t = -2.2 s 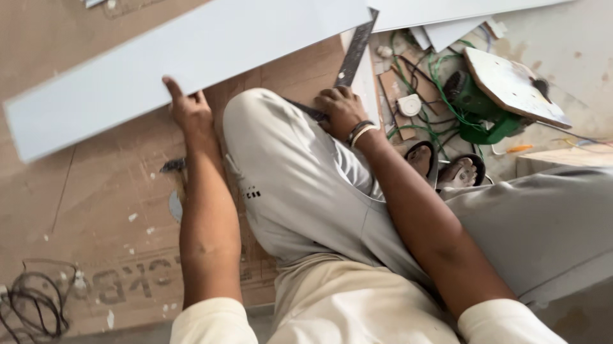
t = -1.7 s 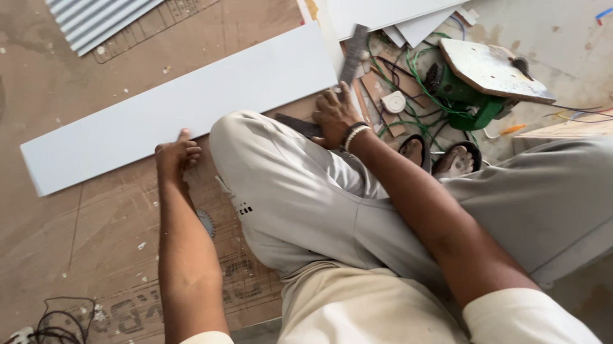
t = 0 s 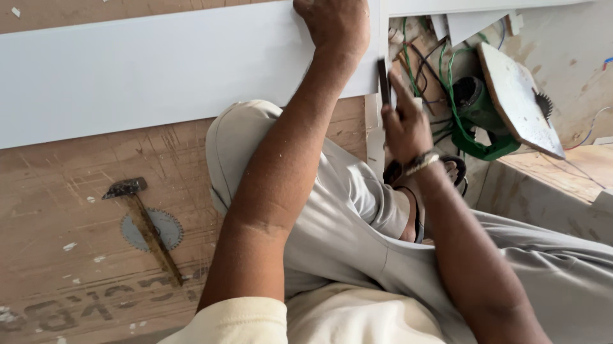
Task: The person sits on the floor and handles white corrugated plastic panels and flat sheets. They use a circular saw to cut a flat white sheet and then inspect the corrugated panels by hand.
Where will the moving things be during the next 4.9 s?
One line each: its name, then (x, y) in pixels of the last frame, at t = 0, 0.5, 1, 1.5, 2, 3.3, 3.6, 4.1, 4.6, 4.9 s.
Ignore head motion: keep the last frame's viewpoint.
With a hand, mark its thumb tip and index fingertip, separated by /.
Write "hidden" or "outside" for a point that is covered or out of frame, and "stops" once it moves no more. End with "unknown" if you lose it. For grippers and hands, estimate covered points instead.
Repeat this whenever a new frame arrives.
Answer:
long white panel, one side corrugated: hidden (169, 70) (170, 67) (169, 71) (169, 77) (155, 80) (136, 78) (136, 158) (272, 195) (301, 202)
metal try square: (386, 96) (383, 102) (387, 107) (389, 72) (402, 66) (418, 58) (423, 98) (431, 120) (440, 151) (440, 151)
right hand: (390, 107)/(396, 67) (387, 112)/(393, 72) (394, 115)/(397, 78) (393, 83)/(398, 42) (395, 57)/(407, 17) (404, 38)/outside (388, 72)/(407, 45) (358, 74)/(362, 60) outside outside

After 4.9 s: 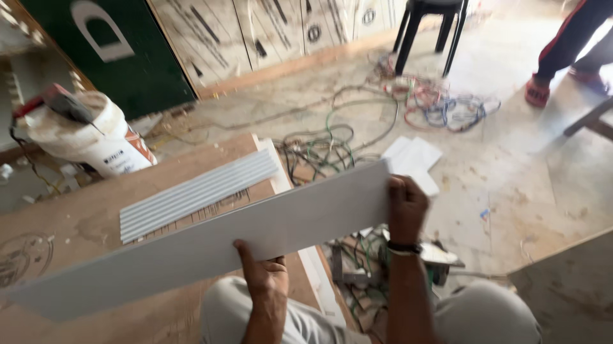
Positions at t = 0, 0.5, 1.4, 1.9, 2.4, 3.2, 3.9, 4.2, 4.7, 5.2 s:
long white panel, one side corrugated: (216, 244) (249, 57) (416, 171) (392, 189) (387, 187) (399, 179) (401, 187) (399, 193) (384, 198) (388, 188)
left hand: (236, 239)/(252, 227) (302, 157)/(306, 162) (361, 292)/(335, 239) (312, 256)/(280, 223) (350, 266)/(322, 233) (278, 271)/(265, 265) (304, 275)/(290, 259) (335, 287)/(316, 262) (341, 276)/(318, 250) (305, 259)/(292, 242)
right hand: (396, 177)/(389, 181) (341, 190)/(356, 181) (412, 192)/(407, 179) (408, 198)/(396, 181) (405, 198)/(394, 182) (401, 194)/(397, 180) (434, 194)/(421, 175) (425, 198)/(413, 178) (409, 198)/(396, 183) (421, 197)/(408, 174)

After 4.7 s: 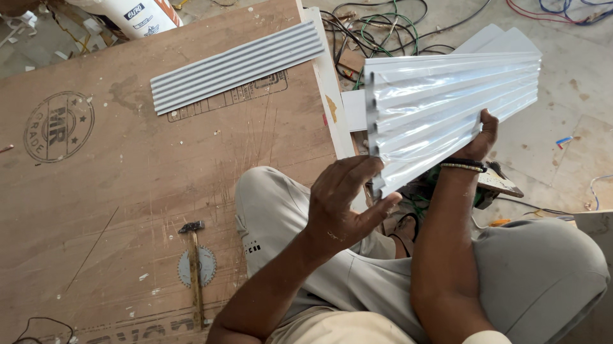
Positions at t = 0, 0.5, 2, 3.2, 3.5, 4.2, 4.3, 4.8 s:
long white panel, one side corrugated: (465, 107) (478, 94) outside outside outside outside outside outside
left hand: (397, 196)/(376, 163) (351, 168)/(340, 146) (346, 137)/(346, 128) (488, 216)/(502, 152) (467, 191)/(449, 87) (510, 202)/(497, 137) (503, 195)/(500, 140) (514, 215)/(508, 146)
right hand: (488, 112)/(474, 89) (510, 113)/(500, 80) outside (572, 23)/(528, 18) (582, 32)/(541, 31) outside outside outside

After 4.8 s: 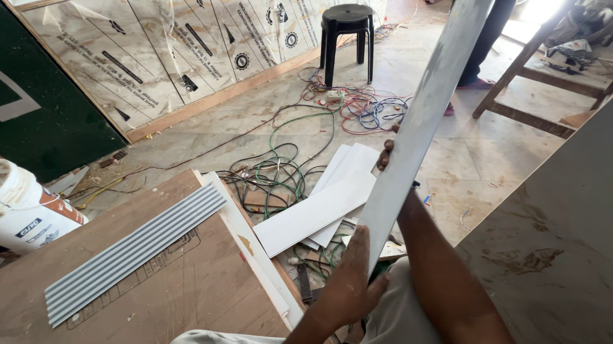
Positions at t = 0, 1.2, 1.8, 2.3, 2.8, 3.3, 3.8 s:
long white panel, one side corrugated: (420, 124) (413, 150) (409, 143) (398, 144) (401, 144) (404, 134) (428, 142)
left hand: (387, 275)/(359, 228) (381, 253)/(363, 248) (377, 258)/(360, 251) (374, 265)/(352, 249) (381, 265)/(356, 256) (383, 244)/(367, 206) (401, 239)/(418, 205)
right hand: (415, 141)/(393, 117) (427, 144)/(408, 125) (424, 140)/(403, 123) (412, 137)/(391, 121) (414, 137)/(393, 121) (409, 143)/(388, 129) (412, 140)/(389, 129)

